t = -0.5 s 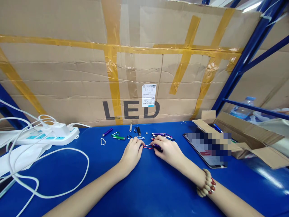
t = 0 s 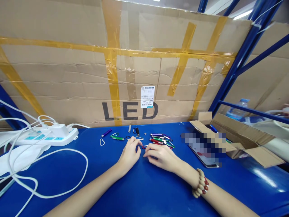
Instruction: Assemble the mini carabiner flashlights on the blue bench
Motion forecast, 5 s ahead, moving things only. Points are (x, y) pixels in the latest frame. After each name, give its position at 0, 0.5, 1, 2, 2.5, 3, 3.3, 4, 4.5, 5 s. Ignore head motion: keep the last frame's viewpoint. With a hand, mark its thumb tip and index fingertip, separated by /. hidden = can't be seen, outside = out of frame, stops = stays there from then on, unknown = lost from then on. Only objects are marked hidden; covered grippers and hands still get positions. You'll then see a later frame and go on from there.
green mini flashlight: (118, 139) hidden hidden hidden (137, 141) (136, 141) (138, 142) (138, 144) stops
left hand: (137, 147)/(142, 147) (131, 140)/(131, 132) (124, 142)/(128, 140) (126, 142)/(135, 130) (139, 141)/(141, 140) (139, 141)/(139, 144) (140, 143)/(140, 144) (139, 142)/(139, 142) (141, 144)/(139, 145) (141, 144)/(139, 144)
right hand: (149, 156)/(144, 158) (149, 155)/(144, 159) (150, 153)/(144, 157) (152, 147)/(147, 149) (152, 147)/(145, 148) (150, 150)/(145, 151) (153, 145)/(149, 146) (157, 138)/(155, 135) (148, 146)/(146, 138) (148, 146)/(145, 140)

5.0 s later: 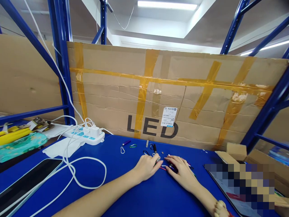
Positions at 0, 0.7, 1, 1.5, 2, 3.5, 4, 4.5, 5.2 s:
green mini flashlight: (158, 161) (157, 161) (157, 163) (160, 165) (158, 167) (156, 160) (156, 161) (152, 156) (147, 150)
left hand: (160, 161)/(158, 161) (161, 164)/(157, 161) (160, 165)/(157, 164) (163, 169)/(159, 165) (158, 168)/(155, 170) (155, 161)/(158, 161) (153, 162)/(158, 163) (157, 153)/(154, 161) (152, 145)/(151, 153)
right hand: (167, 165)/(164, 158) (163, 150)/(161, 150) (166, 152)/(165, 152) (168, 153)/(166, 153) (168, 152)/(165, 150) (161, 159)/(158, 155) (160, 161)/(158, 161) (160, 160)/(161, 155) (176, 148)/(174, 147)

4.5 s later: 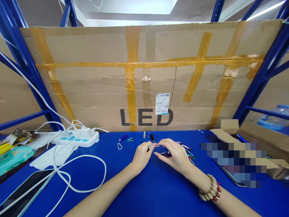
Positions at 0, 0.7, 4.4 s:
green mini flashlight: (149, 147) (143, 143) (158, 171)
left hand: (154, 144)/(152, 152) (148, 137)/(148, 144) (163, 165)/(157, 171)
right hand: (157, 151)/(157, 146) (172, 136)/(170, 135) unknown

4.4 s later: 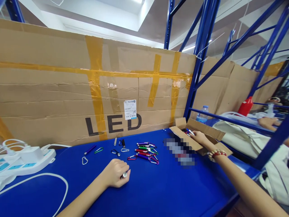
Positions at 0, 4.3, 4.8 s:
green mini flashlight: (124, 175) (120, 164) (120, 165)
left hand: (129, 168)/(123, 176) (125, 159)/(118, 167) (125, 159)/(119, 168)

